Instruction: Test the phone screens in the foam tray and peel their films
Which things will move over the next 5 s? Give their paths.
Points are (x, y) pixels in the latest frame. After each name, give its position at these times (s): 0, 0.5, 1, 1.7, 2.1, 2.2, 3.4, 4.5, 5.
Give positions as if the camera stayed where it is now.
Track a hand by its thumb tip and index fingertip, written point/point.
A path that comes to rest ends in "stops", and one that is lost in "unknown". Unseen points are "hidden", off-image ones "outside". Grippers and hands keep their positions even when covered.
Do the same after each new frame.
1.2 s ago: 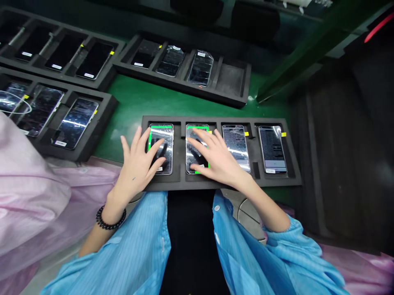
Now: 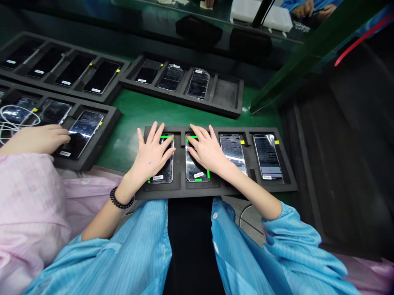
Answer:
left hand: (174, 149)/(174, 138) (174, 149)/(173, 138) (174, 150)/(174, 139) (166, 191)/(172, 178) (167, 178)/(173, 164) (169, 179)/(173, 164) (166, 191)/(173, 179) (160, 191)/(172, 176) (159, 190)/(171, 175)
right hand: (188, 147)/(187, 139) (188, 143)/(187, 136) (188, 148)/(187, 143) (190, 184)/(187, 177) (189, 176)/(186, 169) (189, 176)/(186, 168) (193, 188)/(189, 184) (195, 184)/(189, 177) (193, 182)/(186, 172)

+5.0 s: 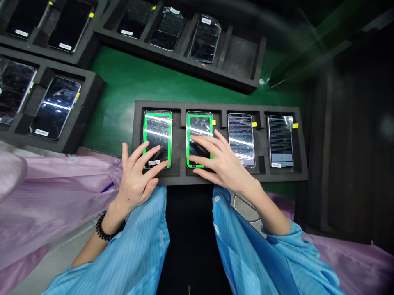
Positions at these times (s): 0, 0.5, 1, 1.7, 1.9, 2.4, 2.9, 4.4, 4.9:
left hand: (156, 178)/(170, 161) (155, 178)/(169, 161) (155, 178)/(169, 161) (154, 177)/(168, 161) (153, 177)/(167, 162) (154, 176)/(167, 161) (156, 177)/(170, 160) (170, 171)/(178, 166) (186, 178)/(190, 167)
right hand: (195, 170)/(187, 159) (203, 175)/(200, 168) (208, 176)/(205, 167) (214, 173)/(212, 168) (218, 172)/(217, 167) (218, 173)/(214, 168) (193, 178)/(191, 169) (193, 176)/(191, 169) (198, 178)/(193, 173)

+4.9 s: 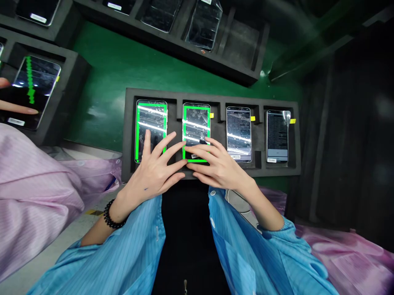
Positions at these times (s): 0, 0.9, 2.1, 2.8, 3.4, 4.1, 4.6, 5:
left hand: (183, 173)/(186, 162) (166, 160)/(172, 155) (165, 158)/(173, 154) (164, 159)/(172, 155) (117, 164)/(131, 152) (115, 165)/(130, 152) (110, 170)/(126, 153) (112, 170)/(124, 153)
right hand: (195, 172)/(189, 167) (184, 158)/(185, 160) (188, 169)/(185, 160) (189, 170)/(186, 164) (178, 170)/(172, 161) (166, 169)/(164, 162) (158, 173)/(153, 162) (144, 173)/(138, 160)

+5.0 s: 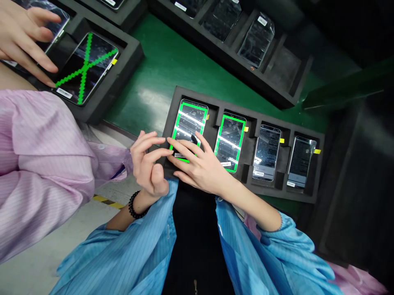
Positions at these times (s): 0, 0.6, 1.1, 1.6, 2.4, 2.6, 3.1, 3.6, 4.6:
right hand: (175, 172)/(170, 157) (174, 168)/(171, 157) (176, 163)/(168, 145) (177, 164)/(172, 160) (197, 163)/(191, 157) (187, 172)/(180, 163) (181, 172)/(177, 160) (178, 166)/(173, 155) (175, 168)/(171, 158)

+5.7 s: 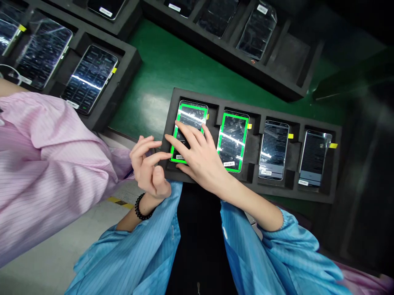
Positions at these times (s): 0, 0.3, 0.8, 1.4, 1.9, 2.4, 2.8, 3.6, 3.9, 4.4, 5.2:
left hand: (156, 168)/(170, 156) (158, 166)/(172, 153) (158, 166)/(170, 152) (160, 165)/(172, 154) (172, 149)/(177, 138) (170, 151)/(176, 140) (183, 139)/(187, 123) (181, 134)/(178, 114) (183, 135)/(177, 114) (181, 139)/(174, 113) (183, 139)/(177, 111)
right hand: (181, 160)/(169, 137) (193, 158)/(182, 135) (184, 175)/(178, 164) (211, 167)/(202, 161) (195, 123)/(191, 112) (193, 111)/(190, 100) (266, 123)/(253, 119) (245, 173)/(233, 168) (262, 178)/(246, 173) (255, 159)/(241, 154) (288, 151)/(264, 142)

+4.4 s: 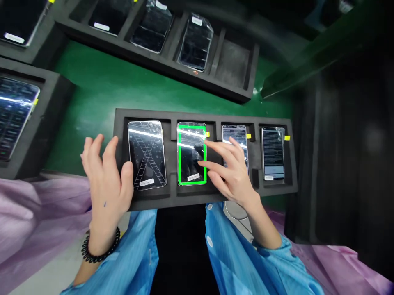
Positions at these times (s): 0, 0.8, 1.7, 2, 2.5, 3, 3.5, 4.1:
left hand: (129, 165)/(116, 139) (131, 164)/(118, 136) (125, 162)/(109, 136) stops
right hand: (209, 171)/(198, 166) (235, 157)/(216, 151) (260, 146)/(236, 139) (264, 148)/(238, 135) (229, 162)/(214, 156) (208, 164)/(200, 158) (212, 164)/(202, 153) (205, 137)/(204, 127)

